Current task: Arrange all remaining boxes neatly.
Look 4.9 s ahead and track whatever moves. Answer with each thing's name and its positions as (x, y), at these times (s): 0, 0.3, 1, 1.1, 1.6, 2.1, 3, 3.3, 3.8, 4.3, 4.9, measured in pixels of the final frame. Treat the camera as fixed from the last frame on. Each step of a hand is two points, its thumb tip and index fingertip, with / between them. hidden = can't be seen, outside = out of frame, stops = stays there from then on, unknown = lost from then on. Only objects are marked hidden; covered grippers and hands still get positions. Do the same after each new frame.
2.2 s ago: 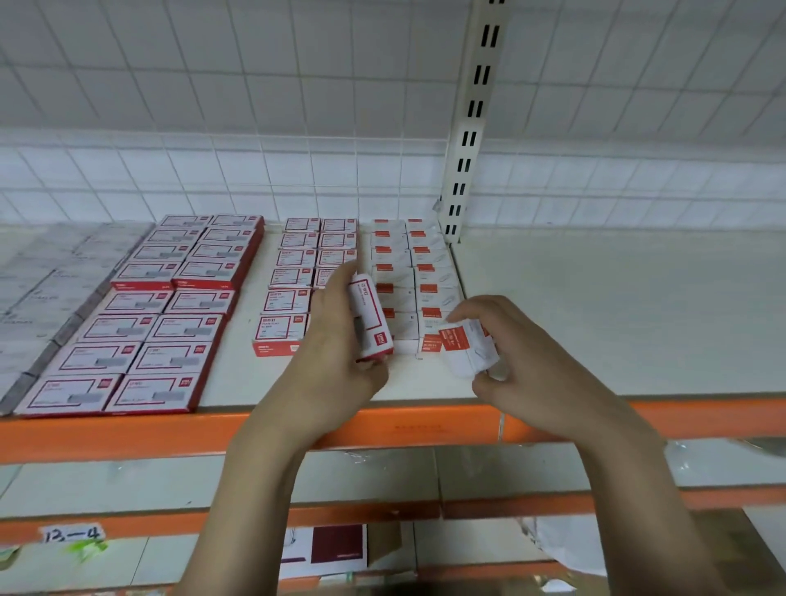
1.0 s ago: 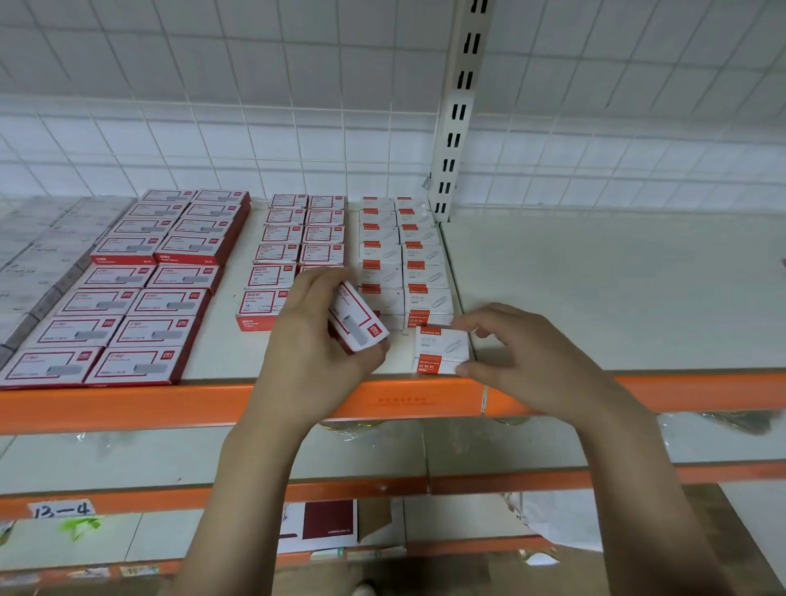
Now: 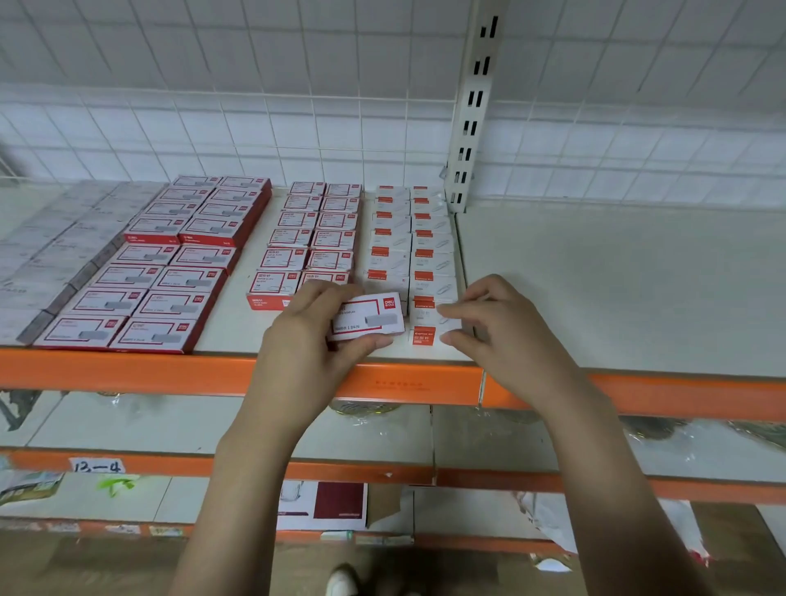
flat red-and-white staple box: (367, 316) (335, 308) (151, 264) (148, 263) (157, 252) (142, 246) stops
left hand: (391, 336)/(367, 291) (355, 324)/(335, 289) (141, 278)/(137, 238) (139, 278)/(135, 239) (140, 268)/(148, 264) (205, 251)/(219, 226) outside outside outside outside outside
right hand: (442, 330)/(434, 297) (413, 303)/(414, 269) (219, 273)/(231, 250) (214, 277)/(225, 255) (202, 276)/(216, 253) (244, 277)/(263, 250) outside outside outside outside outside

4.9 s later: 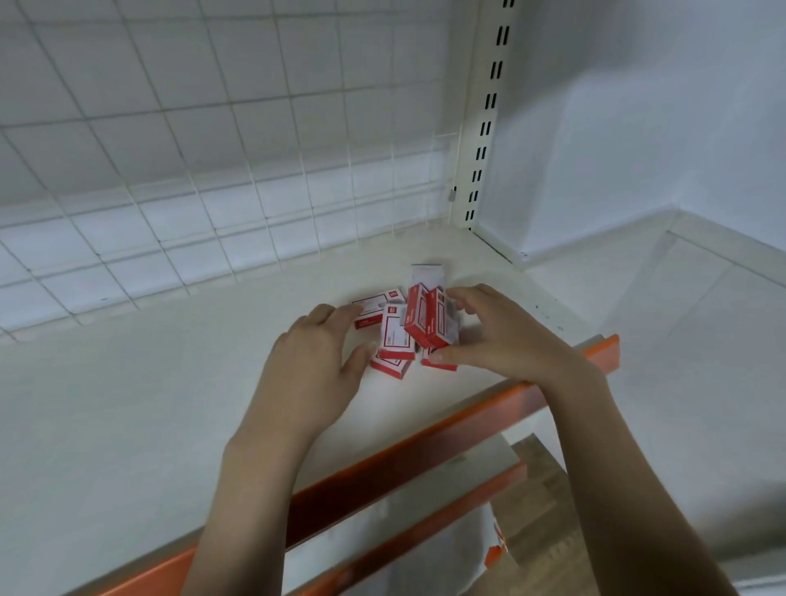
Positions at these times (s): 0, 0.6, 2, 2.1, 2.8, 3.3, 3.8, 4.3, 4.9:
flat red-and-white staple box: (418, 315) (428, 307) outside outside outside outside outside hidden hidden
flat red-and-white staple box: (442, 317) (530, 340) (83, 431) (23, 467) outside outside outside outside outside
left hand: (373, 338)/(362, 300) (465, 315)/(411, 299) outside outside outside outside outside outside outside
right hand: (423, 357)/(433, 288) (506, 378)/(527, 314) (69, 479)/(45, 395) (3, 524)/outside outside outside outside outside outside

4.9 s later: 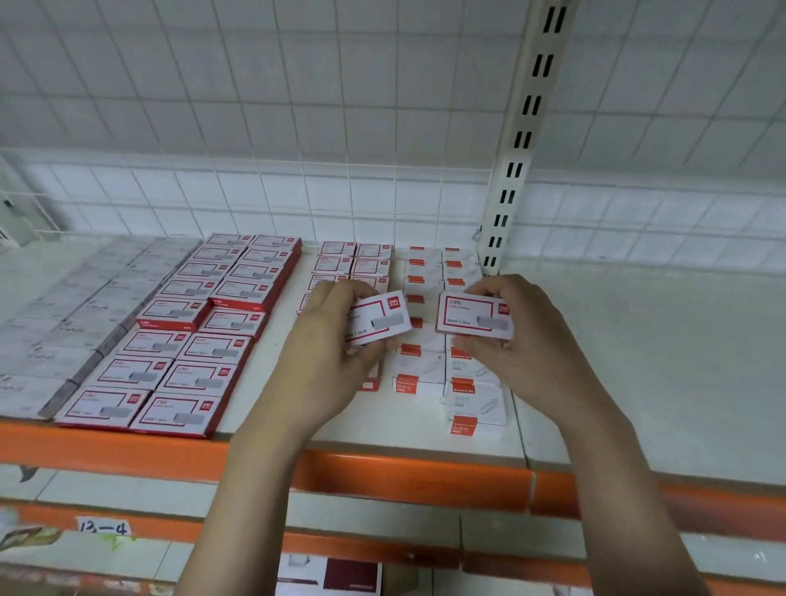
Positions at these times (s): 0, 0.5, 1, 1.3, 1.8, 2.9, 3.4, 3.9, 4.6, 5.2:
flat red-and-white staple box: (377, 318) (247, 292) (80, 302) (55, 314) (80, 329) (117, 334) (114, 349) hidden hidden hidden
flat red-and-white staple box: (475, 316) (380, 296) (224, 319) (223, 320) (227, 320) (226, 315) (226, 315) hidden hidden hidden
left hand: (395, 337)/(380, 295) (281, 314)/(277, 270) (142, 327)/(151, 284) (118, 340)/(142, 299) (139, 356)/(149, 309) (155, 352)/(170, 317) (405, 417)/(424, 386) outside/(779, 512) outside outside
right hand: (449, 337)/(466, 288) (354, 315)/(369, 273) (201, 335)/(216, 296) (206, 333)/(226, 292) (229, 334)/(230, 308) (220, 347)/(233, 321) (473, 445)/(483, 405) outside outside outside

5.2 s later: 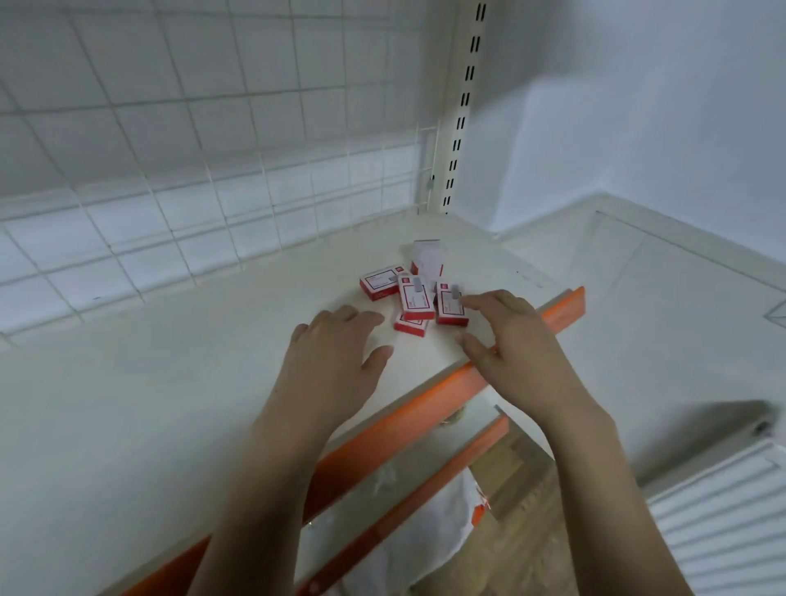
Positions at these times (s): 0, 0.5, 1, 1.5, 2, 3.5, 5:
flat red-and-white staple box: (415, 297) (415, 297) (418, 296) (419, 292) (313, 290) outside hidden
white box with orange label: (427, 258) (427, 258) (444, 255) (482, 278) (411, 298) outside outside
left hand: (391, 332)/(385, 300) (372, 309)/(359, 280) (422, 281)/(399, 274) (431, 289)/(406, 297) (312, 306)/(294, 274) outside unknown
right hand: (458, 333)/(458, 297) (433, 264)/(420, 215) (442, 264)/(439, 246) (475, 279)/(474, 263) (409, 311)/(390, 278) outside unknown

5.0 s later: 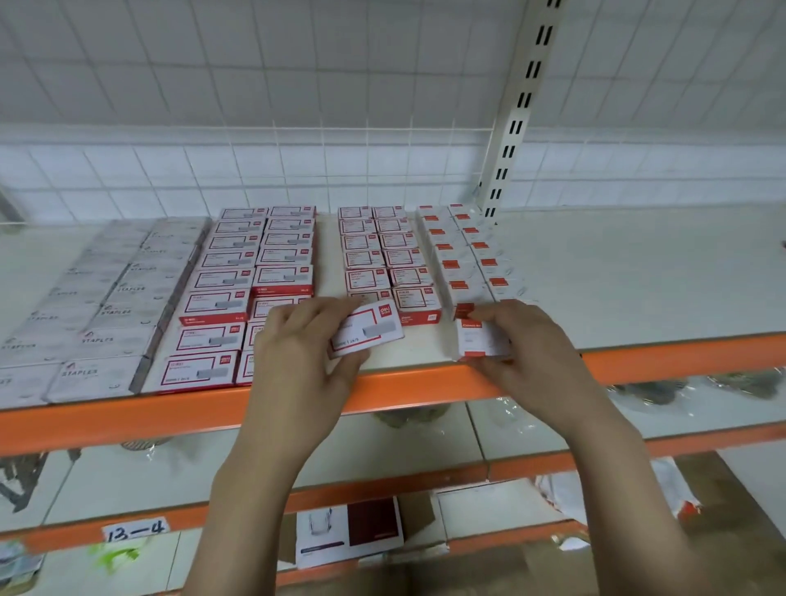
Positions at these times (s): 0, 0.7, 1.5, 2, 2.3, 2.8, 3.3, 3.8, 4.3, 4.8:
flat red-and-white staple box: (366, 327) (400, 304) (372, 312) (284, 318) (279, 301) (290, 300) (302, 299) hidden hidden hidden
white box with orange label: (481, 338) (471, 336) (472, 317) (487, 323) (487, 323) (487, 323) (487, 323) (487, 323) hidden hidden
left hand: (361, 351)/(360, 296) (384, 331)/(381, 280) (353, 339)/(355, 287) (274, 340)/(280, 313) (265, 337)/(273, 315) (316, 319)/(314, 294) (551, 334)/(553, 301) (783, 376)/(750, 359) outside outside
right hand: (472, 357)/(463, 312) (471, 339)/(462, 302) (451, 324)/(442, 285) (376, 334)/(363, 295) (375, 333)/(363, 294) (407, 331)/(400, 296) (633, 366)/(631, 335) outside outside outside

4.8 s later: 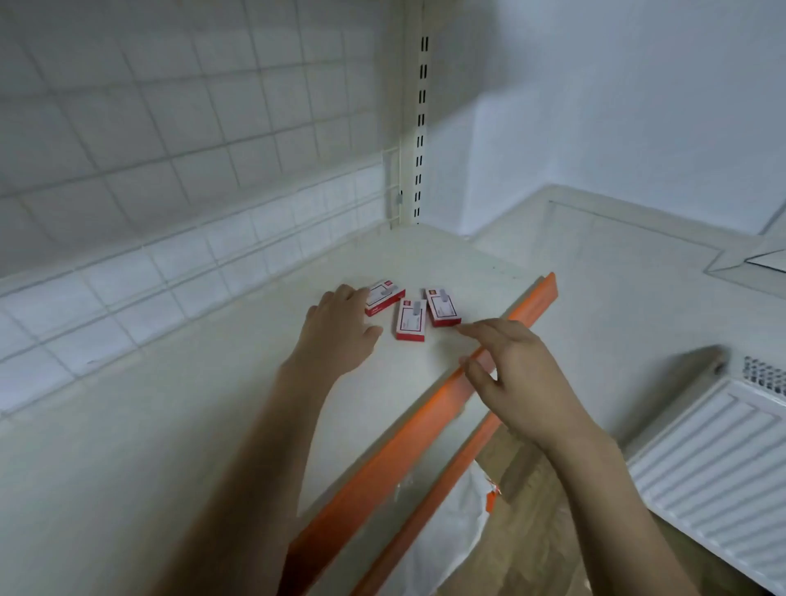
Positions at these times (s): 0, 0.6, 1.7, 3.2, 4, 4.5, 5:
flat red-and-white staple box: (383, 296) (382, 295) (320, 368) hidden hidden hidden hidden
pair of red-and-white staple boxes: (427, 312) (427, 312) (432, 342) hidden hidden hidden hidden
left hand: (378, 318)/(367, 283) (381, 301)/(365, 288) (319, 400)/(293, 350) unknown
right hand: (466, 360)/(459, 333) (453, 340)/(442, 317) (392, 383)/(414, 277) unknown

